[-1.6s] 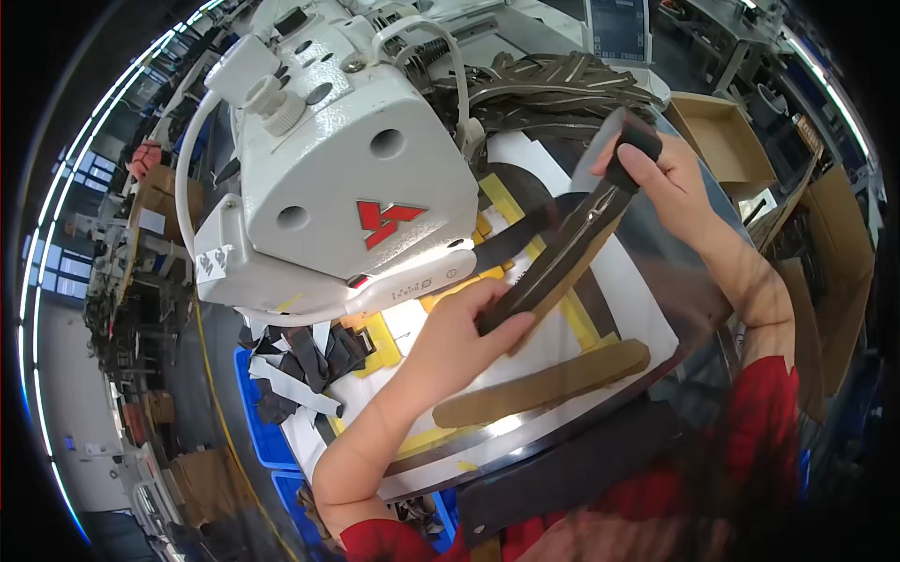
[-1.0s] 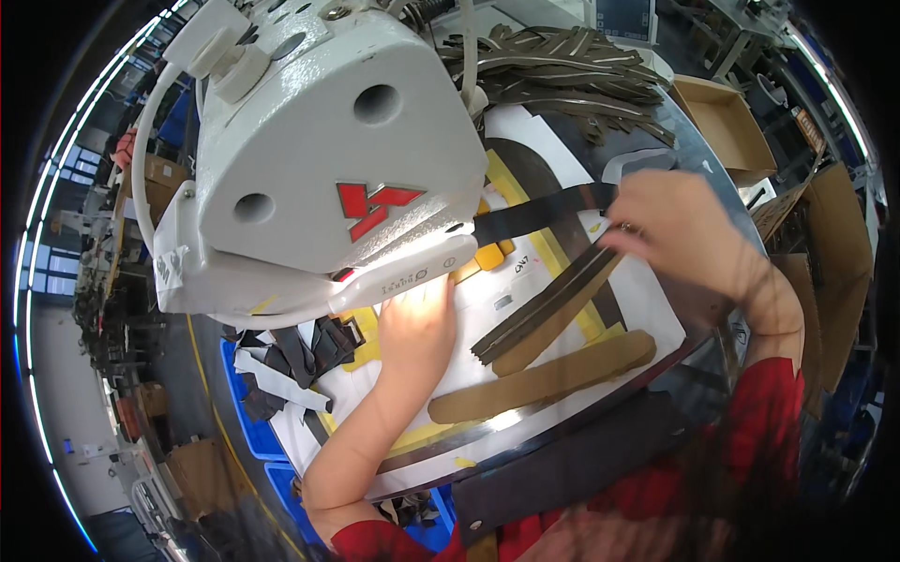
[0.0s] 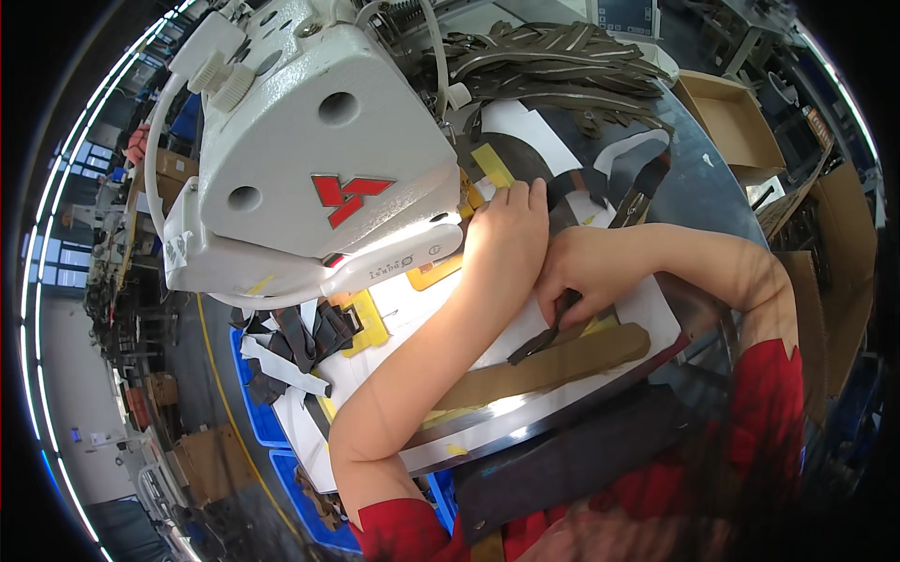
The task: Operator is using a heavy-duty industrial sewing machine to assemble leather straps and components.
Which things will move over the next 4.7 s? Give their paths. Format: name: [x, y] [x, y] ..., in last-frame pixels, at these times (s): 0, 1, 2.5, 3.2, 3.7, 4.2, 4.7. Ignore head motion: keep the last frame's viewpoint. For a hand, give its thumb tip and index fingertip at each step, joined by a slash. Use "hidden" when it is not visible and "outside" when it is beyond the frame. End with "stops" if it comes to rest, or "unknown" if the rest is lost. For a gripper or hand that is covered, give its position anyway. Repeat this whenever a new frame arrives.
zipper strap assembly with tan backing and black webbing: [570, 309] [611, 279] [525, 246] [522, 209] [531, 211] [522, 239] [523, 219]
left hand: [533, 216]/[535, 186] [448, 339]/[449, 311] [503, 305]/[495, 257] [508, 307]/[483, 249] [506, 301]/[475, 247] [507, 296]/[475, 241] [505, 292]/[477, 245]
right hand: [570, 325]/[559, 316] [584, 209]/[565, 213] [526, 252]/[545, 237] [516, 204]/[518, 182] [510, 183]/[522, 162] [520, 232]/[521, 220] [520, 198]/[521, 190]

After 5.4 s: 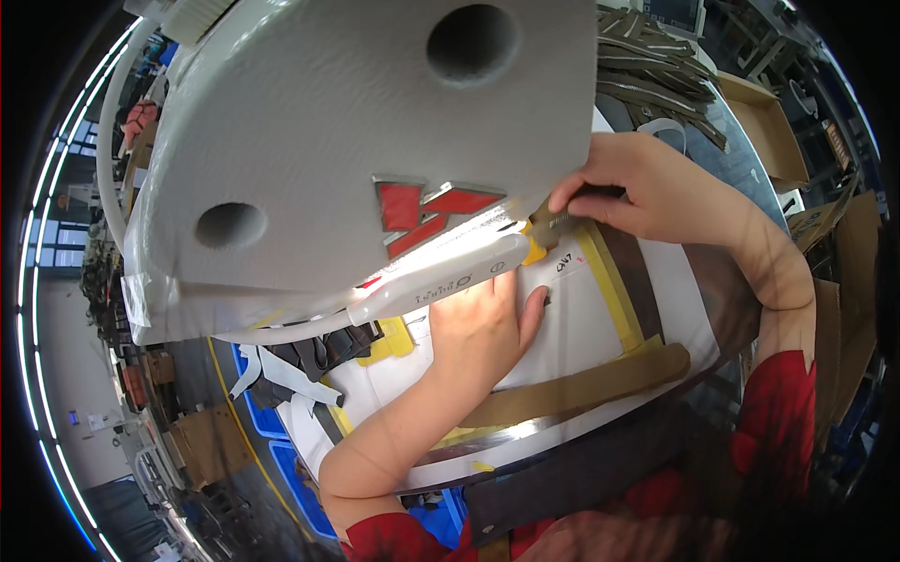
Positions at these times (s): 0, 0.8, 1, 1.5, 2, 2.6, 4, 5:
zipper strap assembly with tan backing and black webbing: [555, 222] [563, 213] [558, 214] [553, 206] [563, 209] [678, 206] [536, 292] [542, 297]
left hand: [535, 295]/[509, 238] [530, 288]/[501, 226] [532, 287]/[502, 222] [530, 295]/[508, 243] [529, 293]/[507, 247] [532, 297]/[508, 249] [403, 459]/[395, 443] [466, 260]/[453, 241]
right hand: [578, 195]/[573, 186] [554, 200]/[550, 192] [535, 203]/[535, 191] [536, 216]/[536, 200] [547, 212]/[543, 197] [555, 260]/[547, 231] [554, 229]/[541, 226] [549, 246]/[531, 230]

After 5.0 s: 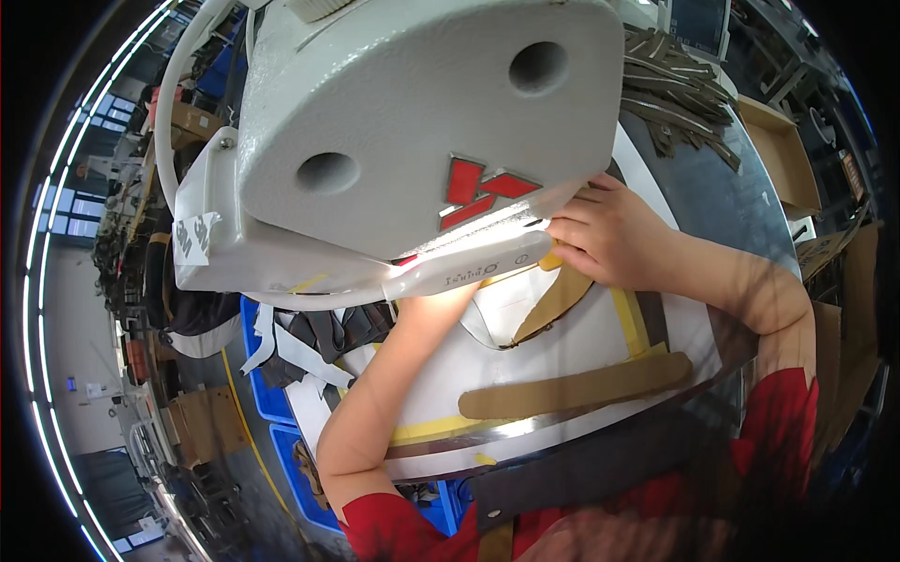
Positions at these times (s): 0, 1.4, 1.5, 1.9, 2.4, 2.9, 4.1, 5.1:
tan leather strip: [578, 389] [578, 389] [578, 389] [578, 389] [578, 389] [578, 389] [554, 385] [650, 241]
left hand: [485, 259]/[474, 240] [517, 293]/[514, 248] [517, 294]/[512, 252] [525, 293]/[519, 250] [522, 285]/[511, 256] [482, 274]/[478, 258] [464, 405]/[467, 365] [544, 302]/[541, 283]
right hand: [565, 251]/[550, 234] [556, 272]/[535, 238] [556, 271]/[535, 237] [564, 274]/[547, 234] [560, 266]/[540, 230] [569, 226]/[563, 200] [602, 381]/[599, 377] [571, 283]/[576, 269]

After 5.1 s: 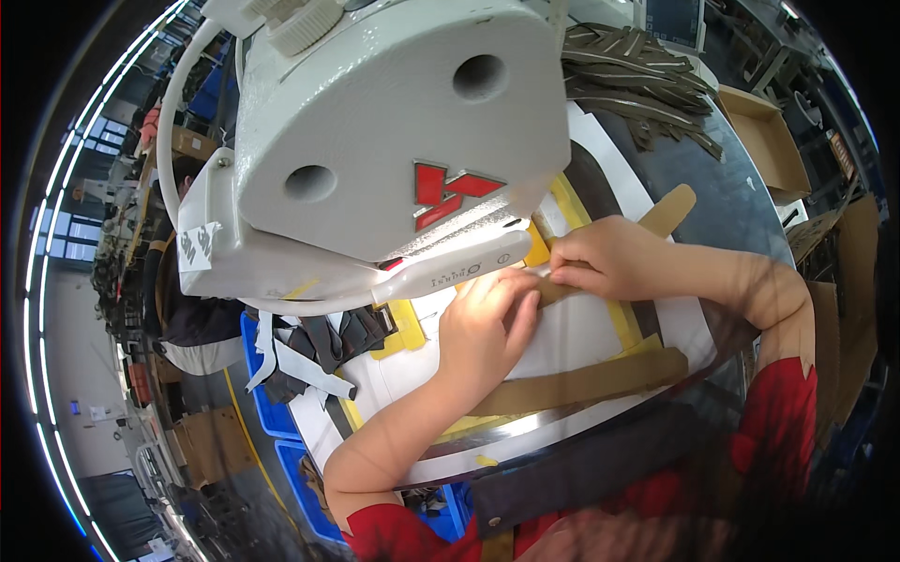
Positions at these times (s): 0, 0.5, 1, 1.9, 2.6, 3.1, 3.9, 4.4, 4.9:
tan leather strip: [636, 236] [608, 216] [586, 203] [606, 189] [606, 189] [606, 189] [606, 189] [589, 199] [587, 204]
dark olive zipper strip: hidden hidden hidden [740, 150] [546, 294] [545, 251] [574, 226] hidden hidden
black and gray webbing strip: [264, 347] [264, 347] [264, 347] [264, 347] [264, 347] [264, 347] [264, 347] [264, 347] [261, 290]
left hand: [535, 304]/[531, 285] [536, 314]/[521, 260] [538, 306]/[513, 253] [560, 328]/[572, 297] [526, 295]/[534, 271] [515, 285]/[519, 250] [526, 288]/[514, 255] [456, 302]/[448, 295] [264, 292]/[259, 286]
right hand: [561, 283]/[565, 270] [537, 221]/[542, 212] [598, 173]/[620, 155] [757, 46]/[740, 38] [565, 287]/[571, 279] [569, 264]/[562, 251] [562, 241]/[550, 221] [562, 266]/[549, 241] [563, 259]/[555, 239]

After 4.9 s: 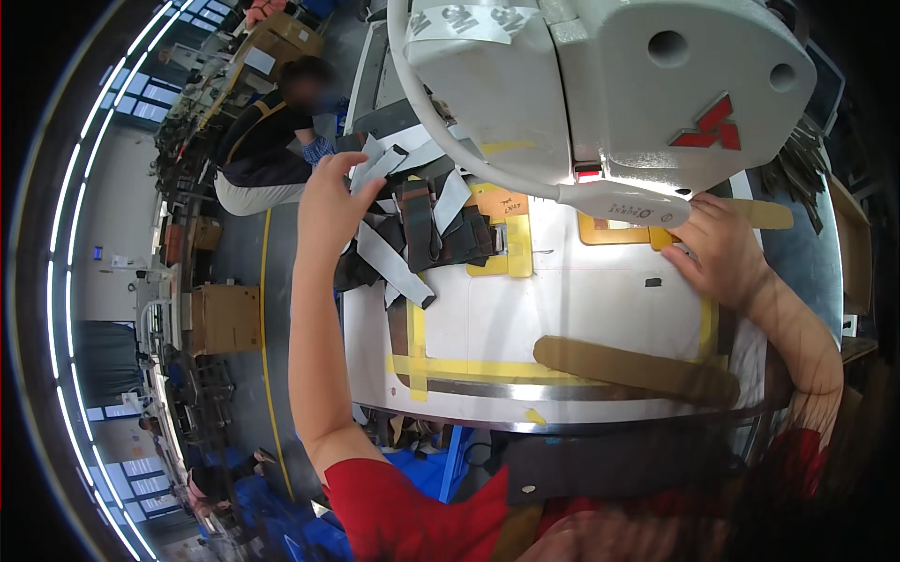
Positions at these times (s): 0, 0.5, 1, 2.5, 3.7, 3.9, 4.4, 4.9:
tan leather strip: [717, 212] [726, 211] [738, 210] [738, 204] [734, 202] [735, 201] [744, 196] [749, 208]
black and gray webbing strip: [371, 163] [400, 159] [662, 247] [511, 239] [520, 230] [520, 229] [519, 224] [537, 241]
left hand: [362, 172]/[358, 165] [382, 175]/[379, 167] [624, 254]/[631, 225] [586, 231]/[582, 209] [621, 278]/[625, 224] [625, 278]/[627, 224] [622, 258]/[617, 220] [577, 225]/[575, 214]
right hand: [672, 253]/[673, 231] [672, 256]/[672, 226] [667, 259]/[663, 224] [652, 260]/[646, 223] [658, 263]/[653, 221] [660, 262]/[657, 221] [656, 247]/[652, 210] [671, 210]/[676, 171]

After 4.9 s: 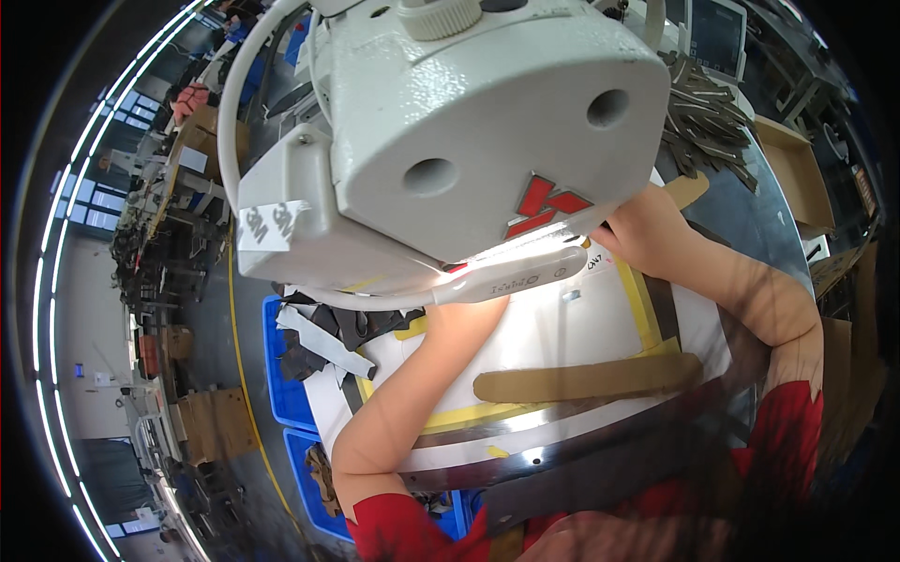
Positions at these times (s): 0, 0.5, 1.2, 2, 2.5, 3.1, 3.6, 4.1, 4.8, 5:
tan leather strip: [661, 200] [631, 294] [702, 288] [644, 288] [650, 280] [605, 250] [597, 245] [598, 259] [616, 241] [623, 236]
dark olive zipper strip: hidden [616, 297] [713, 282] [651, 259] [670, 255] [608, 225] [605, 222] [607, 238] [613, 223] [603, 224]
black and gray webbing strip: [429, 326] [452, 329] [538, 316] [754, 162] [752, 222] [752, 216] [752, 216] [748, 219] [749, 213] [753, 212]
left hand: [501, 272]/[497, 261] [565, 338]/[556, 326] [534, 363]/[544, 357] [572, 321]/[564, 313] [571, 317]/[563, 309] [570, 316]/[569, 267] [576, 324]/[562, 261] [581, 318]/[562, 252] [579, 313]/[556, 250] [584, 303]/[554, 252]
right hand: [587, 228]/[580, 189] [616, 300]/[609, 273] [602, 400]/[601, 372] [753, 171]/[747, 160] [587, 301]/[578, 284] [591, 238]/[601, 229] [587, 223]/[599, 212] [605, 237]/[601, 229] [612, 216]/[610, 207] [596, 207]/[592, 197]

